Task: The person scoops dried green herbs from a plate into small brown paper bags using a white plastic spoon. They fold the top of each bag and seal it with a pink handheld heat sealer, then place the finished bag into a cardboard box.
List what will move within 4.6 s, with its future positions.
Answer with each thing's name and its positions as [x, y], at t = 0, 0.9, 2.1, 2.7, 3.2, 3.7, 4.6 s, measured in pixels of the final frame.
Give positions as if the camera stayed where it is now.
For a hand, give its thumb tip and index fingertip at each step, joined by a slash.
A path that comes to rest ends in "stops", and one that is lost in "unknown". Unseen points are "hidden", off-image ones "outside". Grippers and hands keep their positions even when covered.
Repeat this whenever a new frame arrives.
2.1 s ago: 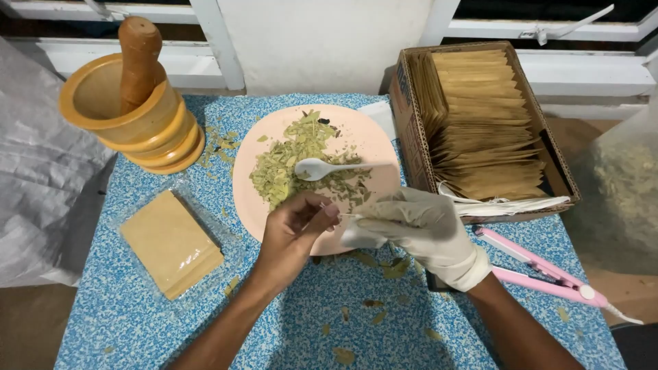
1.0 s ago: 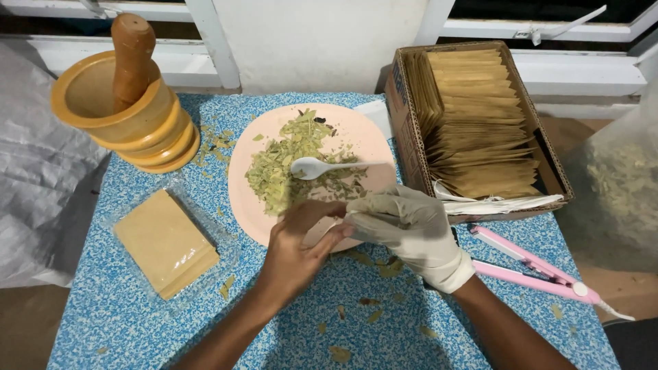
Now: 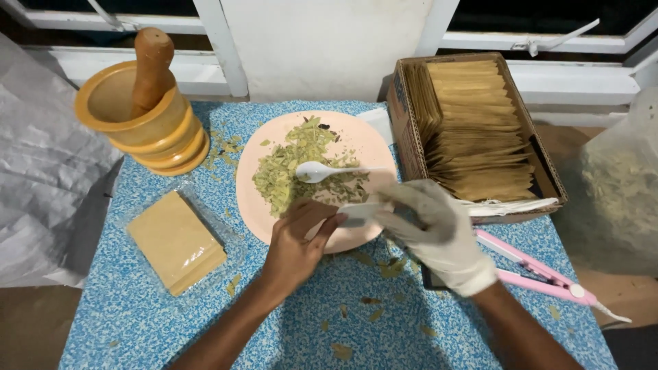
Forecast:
small white herb sachet: [359, 214] [357, 214] [352, 212] [354, 215] [360, 219] [363, 220] [352, 235]
pink handheld heat sealer: [535, 273] [525, 274] [416, 233] [405, 217] [393, 224] stops
right hand: [373, 223]/[373, 195] [491, 289]/[506, 231] [383, 254]/[395, 210] [368, 234]/[366, 184] [358, 241]/[357, 213] [404, 216]/[368, 211] [383, 238]/[401, 230]

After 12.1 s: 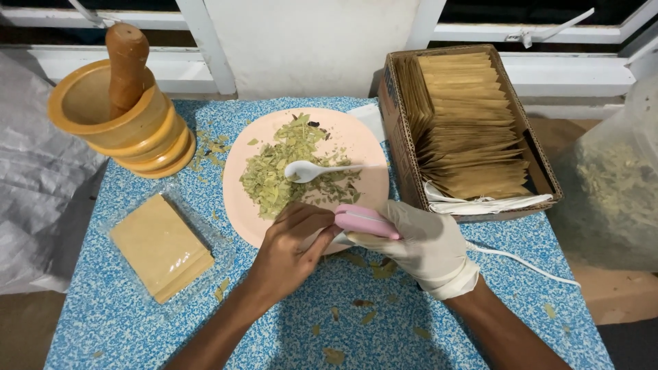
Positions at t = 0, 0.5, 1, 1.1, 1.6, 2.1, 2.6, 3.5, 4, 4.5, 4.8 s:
small white herb sachet: [343, 238] [343, 237] [354, 227] [354, 226] [357, 225] [356, 225] [353, 222] [344, 208] [340, 213] [335, 223] [303, 188]
pink handheld heat sealer: [386, 226] [384, 226] [416, 241] [437, 249] [520, 268] [521, 270] [523, 274] [529, 277] stops
left hand: [337, 227]/[338, 222] [338, 226]/[338, 221] [336, 222]/[337, 221] [335, 225]/[334, 222] [336, 229]/[334, 223] [336, 228]/[334, 224] [334, 226]/[334, 220] [324, 210]/[323, 202] [333, 220]/[316, 194] [334, 229]/[339, 226] [299, 204]/[305, 204]
right hand: [362, 231]/[381, 224] [359, 231]/[379, 224] [376, 251]/[399, 238] [393, 276]/[403, 224] [486, 291]/[503, 223] [481, 283]/[493, 230] [480, 312]/[496, 234] [347, 208]/[345, 202] [345, 216]/[343, 209] [333, 226]/[331, 217] [331, 227]/[340, 207]

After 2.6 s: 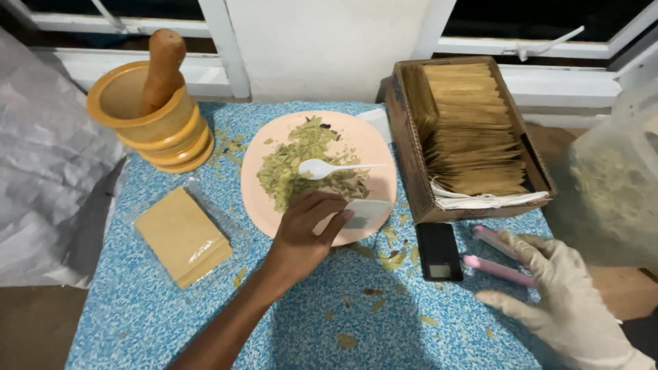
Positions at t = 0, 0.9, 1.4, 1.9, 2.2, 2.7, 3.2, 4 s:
small white herb sachet: [364, 215] [356, 201] [352, 207] [347, 216] [319, 182] [288, 170] [293, 172] [287, 169]
left hand: [346, 218]/[346, 213] [338, 203]/[337, 196] [347, 211]/[332, 186] [346, 221]/[351, 218] [315, 197]/[320, 197] [291, 178]/[293, 178] [294, 178]/[294, 179] [288, 176]/[290, 177]
right hand: [481, 302]/[495, 229] [359, 202]/[357, 196] [356, 210]/[354, 203] [345, 218]/[343, 210] [342, 221]/[350, 202] [260, 261]/[263, 270] [241, 259]/[243, 268] [224, 257]/[227, 266]

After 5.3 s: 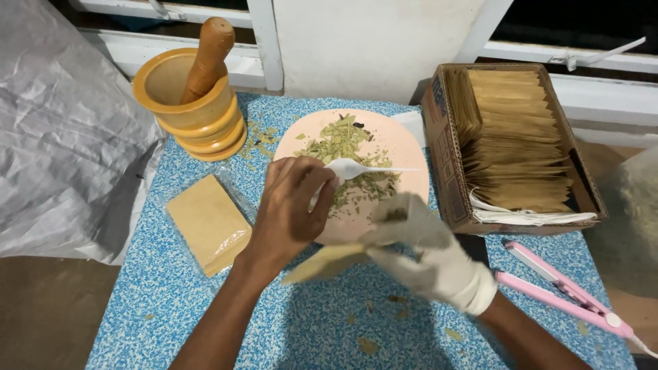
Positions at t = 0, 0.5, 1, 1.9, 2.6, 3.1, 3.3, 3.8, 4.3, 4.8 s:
small white herb sachet: [329, 181] [357, 202] [378, 220] [376, 216] [378, 216] [377, 217] [376, 218] [377, 219] [353, 240] [327, 182]
small brown paper bag: [327, 263] [381, 269] [391, 263] [384, 252] [385, 255] [383, 255] [383, 255] [383, 256] [388, 262] [423, 219]
left hand: [332, 183]/[333, 182] [365, 205]/[363, 206] [382, 224]/[380, 228] [377, 224]/[375, 225] [376, 224]/[376, 225] [374, 227]/[373, 226] [374, 229]/[373, 228] [376, 229]/[375, 229] [383, 238]/[380, 235] [340, 181]/[337, 192]
right hand: [368, 248]/[360, 243] [402, 239]/[399, 236] [397, 235]/[398, 233] [393, 236]/[392, 233] [390, 235]/[389, 231] [393, 235]/[392, 234] [392, 235]/[392, 234] [394, 230]/[391, 239] [402, 225]/[402, 241] [449, 204]/[442, 210]

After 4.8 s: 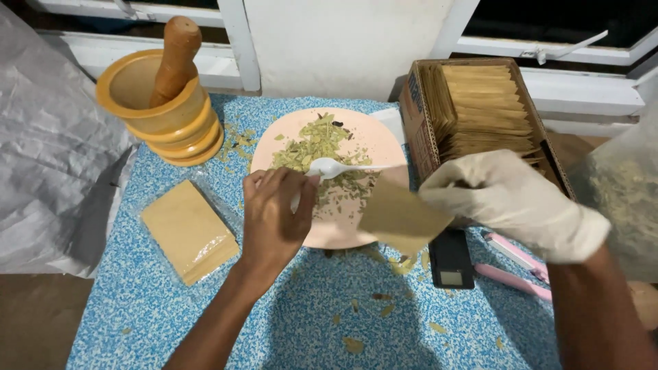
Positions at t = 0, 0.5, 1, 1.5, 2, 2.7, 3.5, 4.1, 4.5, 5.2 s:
small white herb sachet: [306, 182] [318, 211] [331, 223] [331, 227] [333, 226] [300, 181] [287, 190] [287, 189] [286, 189] [293, 187]
small brown paper bag: [403, 215] [357, 179] [356, 177] [358, 177] [352, 173] [361, 185] [353, 189] [347, 189] [350, 187] [357, 185]
left hand: [319, 180]/[317, 191] [343, 203]/[328, 205] [358, 212]/[344, 213] [355, 211]/[349, 218] [355, 213]/[348, 218] [310, 177]/[314, 177] [301, 177]/[311, 181] [299, 175]/[309, 181] [301, 172]/[309, 179] [306, 177]/[313, 179]
right hand: [428, 199]/[421, 205] [383, 211]/[369, 210] [364, 213]/[374, 218] [370, 206]/[374, 200] [376, 213]/[367, 208] [413, 196]/[409, 179] [394, 200]/[396, 184] [397, 201]/[387, 189] [381, 198]/[386, 186] [394, 197]/[397, 184]

